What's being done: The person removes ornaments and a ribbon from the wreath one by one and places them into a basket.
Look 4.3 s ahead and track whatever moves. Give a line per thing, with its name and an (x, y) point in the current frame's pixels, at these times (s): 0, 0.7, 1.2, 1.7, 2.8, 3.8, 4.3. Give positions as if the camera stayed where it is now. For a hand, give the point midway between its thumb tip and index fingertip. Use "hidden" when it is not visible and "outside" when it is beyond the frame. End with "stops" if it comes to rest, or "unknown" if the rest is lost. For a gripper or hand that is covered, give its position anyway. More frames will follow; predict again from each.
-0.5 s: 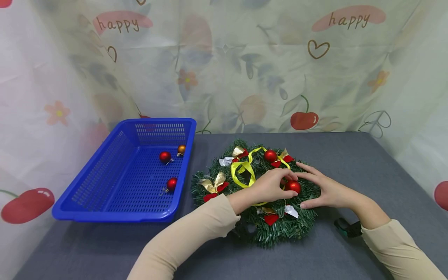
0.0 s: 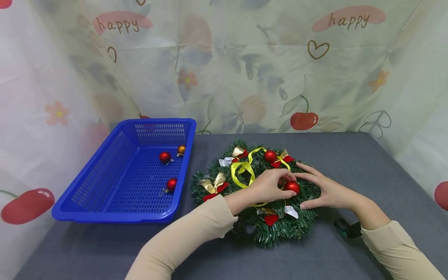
red ball ornament: (293, 188) (286, 184) (282, 183) (271, 183) (236, 160) (199, 142) (189, 138)
left hand: (293, 186) (287, 182) (282, 182) (272, 182) (238, 159) (201, 141) (191, 138)

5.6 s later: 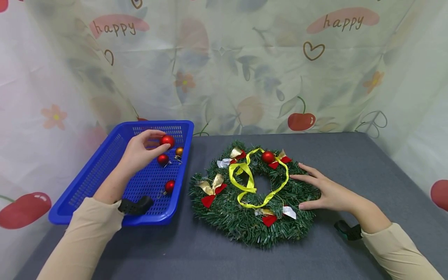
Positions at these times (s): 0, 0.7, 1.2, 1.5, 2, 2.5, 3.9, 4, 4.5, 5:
red ball ornament: (167, 142) (164, 148) (175, 163) stops
left hand: (169, 140) (167, 146) (168, 149) (169, 148) (186, 147) (225, 157) (271, 156) (272, 156) (270, 155) (268, 155)

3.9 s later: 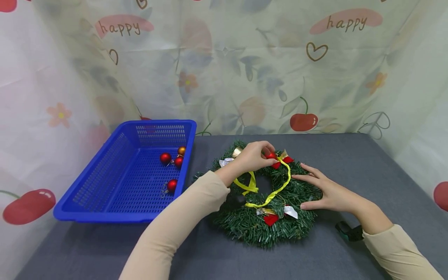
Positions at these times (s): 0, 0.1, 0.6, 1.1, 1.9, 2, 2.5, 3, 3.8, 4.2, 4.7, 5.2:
red ball ornament: (271, 156) (271, 156) (271, 156) (269, 156) (267, 156) (266, 155) (257, 155) (252, 156) (241, 160) (235, 160) (215, 151) (196, 143)
left hand: (274, 156) (275, 156) (273, 155) (270, 155) (269, 155) (267, 155) (260, 155) (253, 156) (243, 160) (236, 159) (217, 151) (196, 144)

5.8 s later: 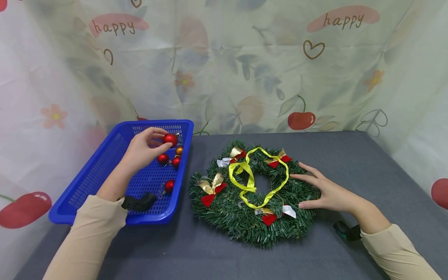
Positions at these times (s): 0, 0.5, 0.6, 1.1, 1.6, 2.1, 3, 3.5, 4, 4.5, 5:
red ball ornament: (170, 140) (163, 139) (163, 140) (163, 143) (163, 147) (139, 195) stops
left hand: (172, 140) (165, 139) (165, 139) (164, 143) (165, 146) (166, 147) (209, 154) (235, 157) (244, 159) (248, 157) (251, 162)

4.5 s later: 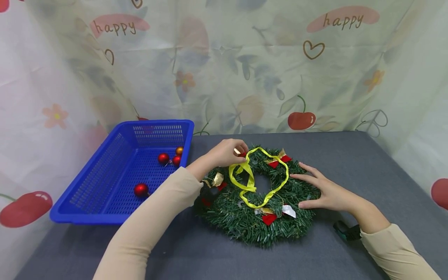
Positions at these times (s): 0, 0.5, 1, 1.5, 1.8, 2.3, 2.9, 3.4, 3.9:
yellow ribbon: (251, 179) (251, 179) (253, 179) (251, 179) (251, 179) (255, 178) (250, 176) (247, 173) (245, 163)
left hand: (248, 156) (251, 162) (246, 162) (247, 163) (245, 164) (248, 161) (247, 159) (240, 151) (230, 135)

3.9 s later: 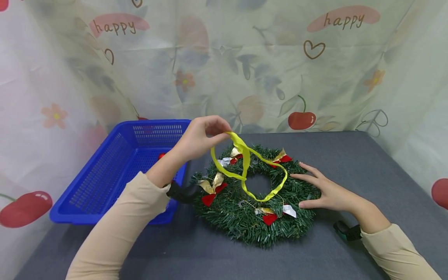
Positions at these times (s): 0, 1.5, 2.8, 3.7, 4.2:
yellow ribbon: (246, 163) (214, 148) (151, 119) (139, 133) (152, 150)
left hand: (231, 135) (194, 107) (122, 77) (112, 102) (141, 123)

